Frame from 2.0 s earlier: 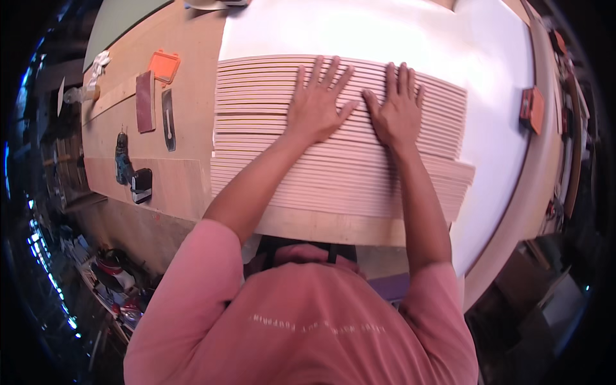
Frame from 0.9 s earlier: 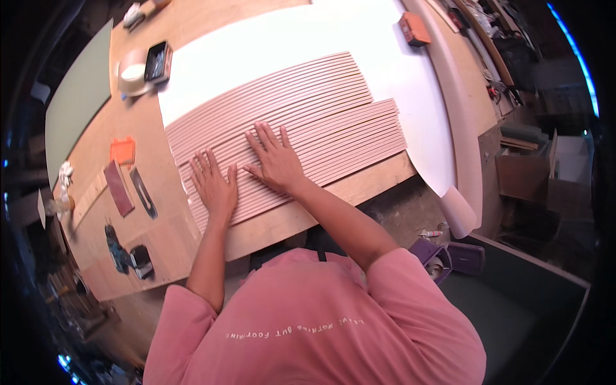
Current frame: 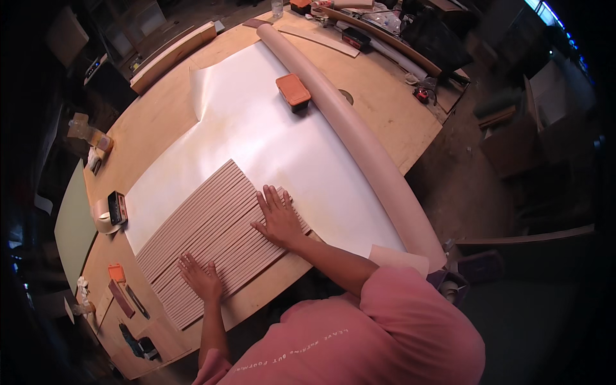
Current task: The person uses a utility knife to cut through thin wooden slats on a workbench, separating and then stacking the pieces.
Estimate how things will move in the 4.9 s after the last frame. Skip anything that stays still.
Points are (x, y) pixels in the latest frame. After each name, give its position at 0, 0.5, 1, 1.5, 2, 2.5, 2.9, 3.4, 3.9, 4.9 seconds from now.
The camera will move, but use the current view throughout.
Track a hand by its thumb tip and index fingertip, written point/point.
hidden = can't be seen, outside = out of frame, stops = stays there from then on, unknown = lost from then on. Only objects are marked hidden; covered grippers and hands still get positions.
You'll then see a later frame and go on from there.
yellow and black utility knife: hidden hidden hidden hidden hidden hidden hidden hidden (91, 263) (242, 374)
white rag: (82, 287) (82, 287) (82, 287) (82, 287) (82, 287) (85, 299) (88, 313) stops
left hand: (210, 261)/(186, 252) (215, 268)/(193, 261) (197, 285)/(174, 282) (234, 328)/(211, 321) outside outside outside outside outside (213, 362)/(212, 352)
right hand: (253, 222)/(261, 192) (265, 222)/(276, 192) (263, 239)/(266, 211) (259, 284)/(257, 272) (170, 364)/(165, 357) (84, 277)/(82, 271) (76, 285)/(77, 285) (88, 280)/(87, 276) (91, 260)/(87, 254) (242, 374)/(238, 369)

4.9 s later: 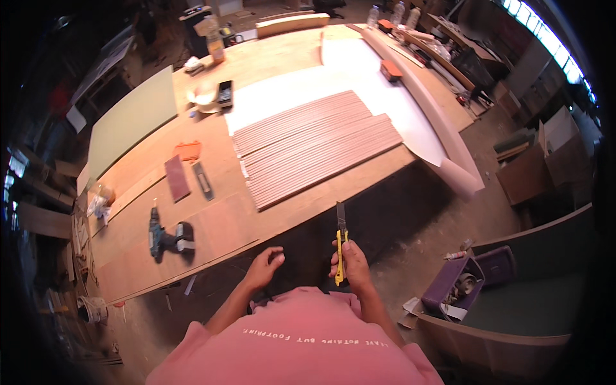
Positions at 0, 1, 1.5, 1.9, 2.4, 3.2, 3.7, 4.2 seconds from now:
yellow and black utility knife: (341, 248) (364, 122) (311, 90) (252, 121) (246, 125) (240, 128) (241, 131) (241, 135)
left hand: (284, 257)/(282, 249) (267, 165)/(244, 169) (261, 170)/(241, 176) (262, 170)/(242, 173) (247, 139)/(231, 145) (248, 140)/(231, 142) (248, 139)/(230, 142) (228, 140)/(221, 138)
right hand: (347, 242)/(334, 246) (363, 119)/(364, 129) (311, 90)/(312, 95) (258, 122)/(259, 118) (251, 125)/(255, 122) (249, 127)/(250, 123) (249, 129)/(249, 125) (248, 130)/(248, 129)

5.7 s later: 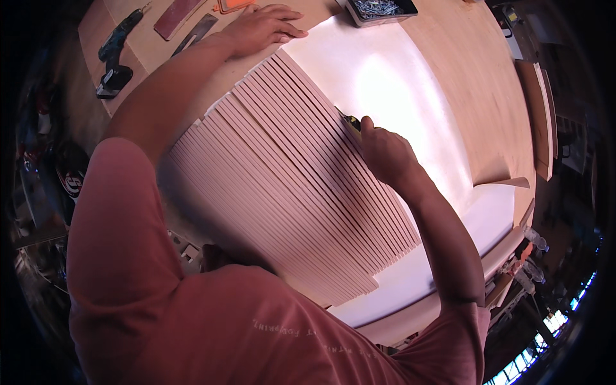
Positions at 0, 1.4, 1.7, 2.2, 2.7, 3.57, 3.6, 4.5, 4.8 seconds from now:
yellow and black utility knife: (353, 122) (411, 216) (417, 228) (423, 242) (423, 246) (404, 247) (404, 247) (409, 246) (402, 252)
left hand: (285, 39)/(300, 32) (349, 121)/(347, 65) (340, 111)/(346, 63) (333, 107)/(346, 64) (332, 106)/(343, 61) (401, 234)/(419, 225) stops
right hand: (373, 139)/(371, 136) (423, 229)/(423, 227) (427, 241)/(427, 238) (433, 256)/(432, 251) (431, 258)/(431, 256) (393, 255)/(397, 253) (393, 255)/(397, 253) (398, 256)/(401, 254) (392, 262)/(395, 259)

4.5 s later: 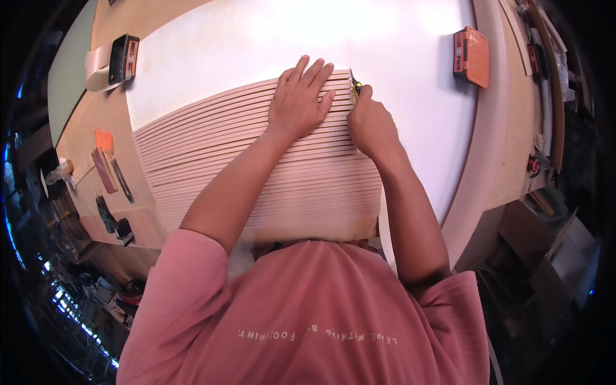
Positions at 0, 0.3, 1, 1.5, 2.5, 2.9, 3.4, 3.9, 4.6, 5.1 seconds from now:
yellow and black utility knife: (358, 90) (361, 101) (366, 147) (366, 160) (377, 168) (379, 165) (378, 162) (406, 146) (388, 144) (362, 155)
left hand: (331, 92)/(331, 65) (333, 91)/(332, 64) (332, 89)/(332, 61) (333, 89)/(333, 61) (336, 88)/(334, 59) (335, 84)/(333, 56) (334, 83)/(331, 55) (257, 133)/(229, 115) (273, 191)/(262, 172) (286, 184)/(262, 163)
right hand: (358, 109)/(366, 103) (362, 120)/(369, 115) (369, 166)/(375, 158) (369, 179)/(374, 171) (379, 175)/(385, 178) (377, 168)/(382, 177) (377, 163)/(381, 172) (402, 151)/(406, 148) (396, 165)/(393, 146) (380, 164)/(370, 148)

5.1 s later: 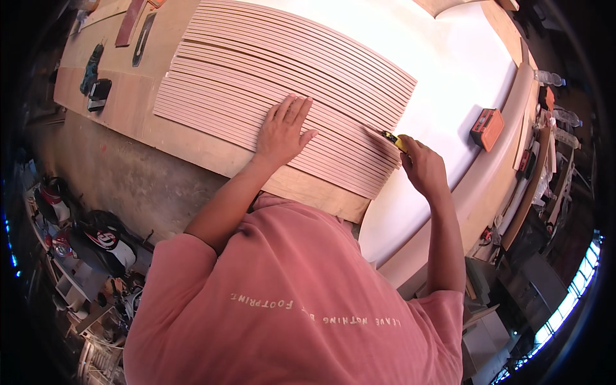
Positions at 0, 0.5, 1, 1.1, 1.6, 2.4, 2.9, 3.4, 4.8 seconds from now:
yellow and black utility knife: (395, 141) (395, 138) (326, 100) (310, 93) (247, 69) (196, 59) (193, 57) (193, 57) (381, 127)
left hand: (315, 131)/(311, 99) (314, 130)/(309, 96) (252, 98)/(226, 78) (221, 90)/(195, 78) (188, 73)/(172, 65) (180, 67)/(176, 64) (180, 65)/(177, 62) (180, 64)/(180, 63) (260, 64)/(228, 51)
right hand: (405, 154)/(403, 138) (406, 147)/(403, 135) (341, 114)/(336, 98) (326, 105)/(320, 89) (260, 76)/(258, 63) (204, 64)/(211, 60) (204, 59)/(207, 57) (203, 58)/(206, 56) (397, 137)/(399, 134)

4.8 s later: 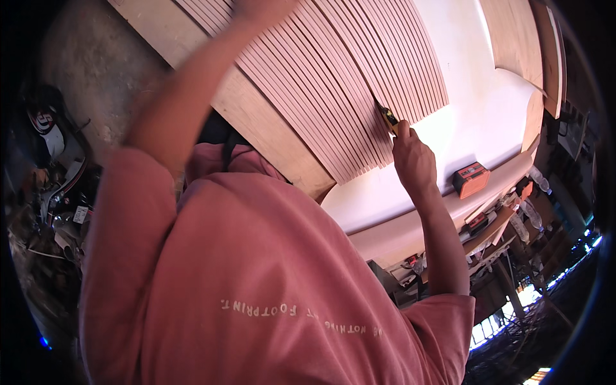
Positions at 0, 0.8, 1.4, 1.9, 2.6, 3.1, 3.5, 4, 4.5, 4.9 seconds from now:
yellow and black utility knife: (390, 118) (399, 148) (401, 153) (399, 154) (413, 118) (408, 152) (362, 201) (397, 173) (395, 155) (393, 152)
longer slatted wooden panel: (298, 82) (298, 82) (298, 82) (298, 82) (276, 54) (284, 50) (289, 53) (301, 71) (308, 77) (308, 77)
shorter slatted wooden panel: (380, 34) (380, 34) (380, 34) (380, 34) (351, 3) outside stops
left hand: outside (362, 67)/(363, 27) unknown
right hand: (400, 137)/(404, 136) (409, 164)/(411, 164) (411, 168)/(412, 168) (409, 170)/(409, 168) (399, 116)/(400, 118) (393, 147)/(395, 147) (356, 192)/(355, 191) (393, 183)/(403, 172) (396, 167)/(402, 156) (399, 168)/(402, 164)

